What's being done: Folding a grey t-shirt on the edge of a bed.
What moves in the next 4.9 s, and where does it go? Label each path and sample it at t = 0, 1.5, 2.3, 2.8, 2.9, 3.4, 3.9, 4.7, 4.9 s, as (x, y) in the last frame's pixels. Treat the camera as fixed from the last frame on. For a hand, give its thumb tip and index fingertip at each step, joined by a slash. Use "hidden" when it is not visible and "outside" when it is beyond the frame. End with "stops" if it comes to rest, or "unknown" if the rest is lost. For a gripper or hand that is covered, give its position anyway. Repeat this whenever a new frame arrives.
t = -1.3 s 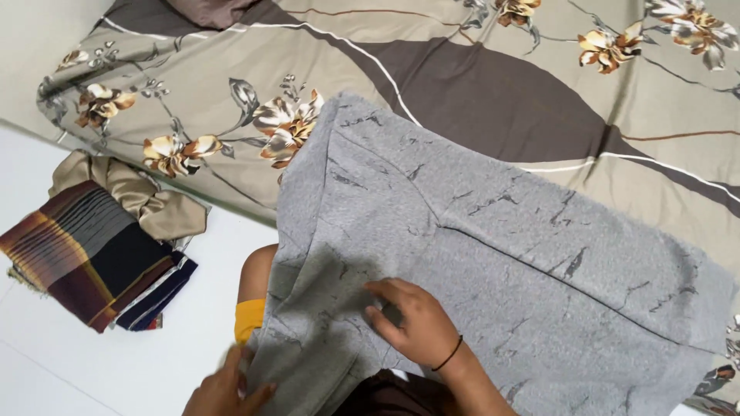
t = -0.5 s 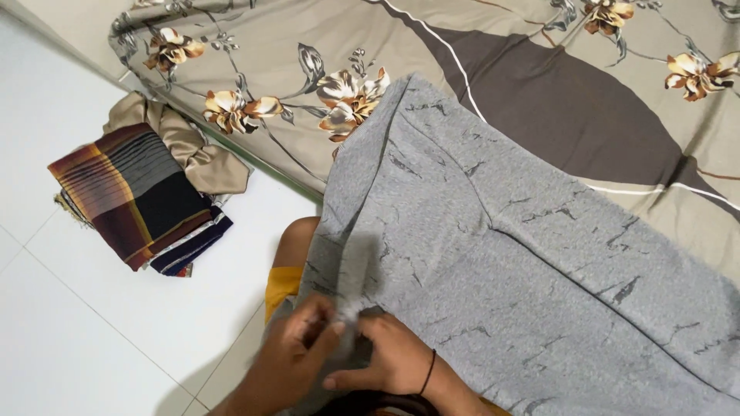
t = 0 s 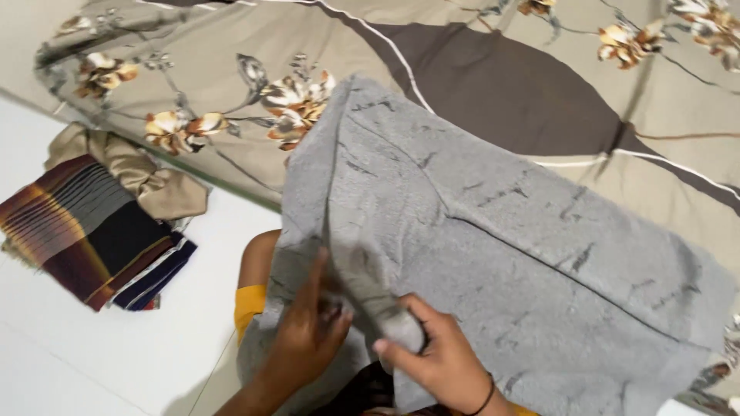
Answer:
grey patterned shirt: (474, 266) (475, 272) (468, 272) (459, 254) (455, 260) (467, 261) (467, 262) (473, 266) (474, 266)
left hand: (347, 327)/(334, 278) (397, 146)/(387, 121) (366, 104)/(354, 102) (375, 116)/(353, 134) (373, 118)/(354, 141) (368, 116)/(357, 151) (377, 119)/(359, 145) (370, 110)/(368, 103) (369, 110)/(363, 103)
right hand: (391, 341)/(390, 317) (643, 291)/(714, 294) (418, 236)/(427, 244) (653, 270)/(706, 291) (626, 272)/(664, 298) outside (731, 320)/(721, 314) (716, 340)/(707, 325) outside/(734, 313)

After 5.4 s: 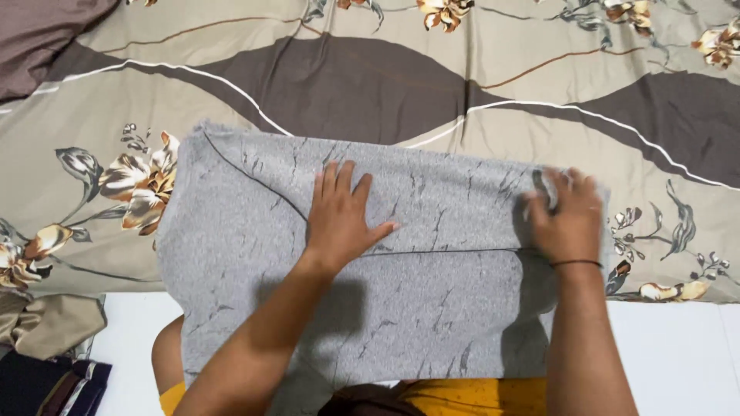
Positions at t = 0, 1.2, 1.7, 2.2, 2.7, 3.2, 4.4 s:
grey patterned shirt: (387, 257) (406, 254) (398, 254) (393, 253) (385, 252) (377, 259) (376, 261)
right hand: (535, 194)/(553, 171) (564, 343)/(603, 345) (584, 349)/(611, 327) (571, 317)/(591, 297) (463, 192)/(484, 158) (555, 196)/(589, 175) (510, 210)/(546, 181)

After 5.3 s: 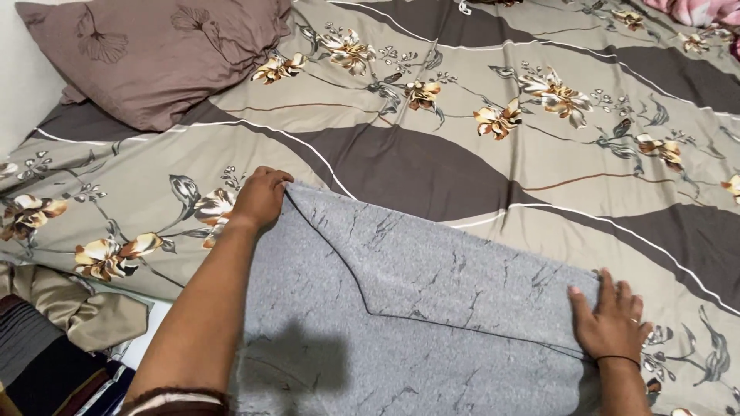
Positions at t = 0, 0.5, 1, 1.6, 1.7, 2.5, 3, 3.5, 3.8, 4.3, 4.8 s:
left hand: (280, 182)/(289, 176) (283, 179)/(282, 178) (273, 176)/(275, 174) (362, 243)/(341, 196) (362, 250)/(336, 202) (343, 210)/(287, 174) (339, 208)/(285, 174) (340, 208)/(285, 174) (385, 267)/(366, 222) (367, 249)/(341, 215) (373, 273)/(323, 203)
right hand: (571, 289)/(609, 270) (611, 294)/(634, 310) (623, 287)/(651, 303) (619, 292)/(647, 281) (628, 296)/(647, 285) (553, 272)/(569, 256) (521, 280)/(557, 251) (560, 275)/(607, 259) (563, 277)/(612, 261) stops

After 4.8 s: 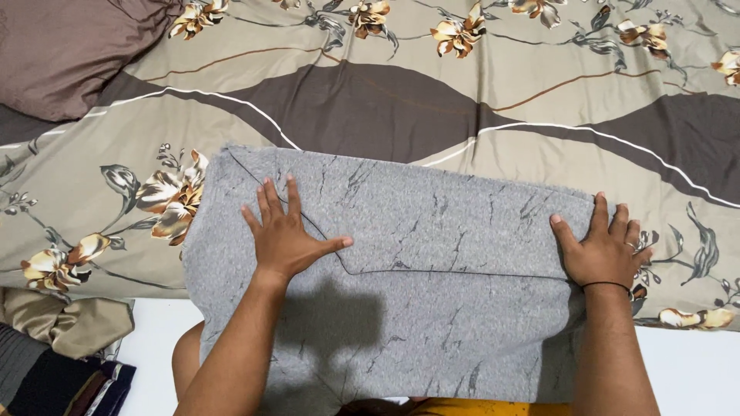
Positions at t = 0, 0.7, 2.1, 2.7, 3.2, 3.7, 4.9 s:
left hand: (351, 244)/(286, 178) (282, 179)/(246, 150) (261, 170)/(221, 151) stops

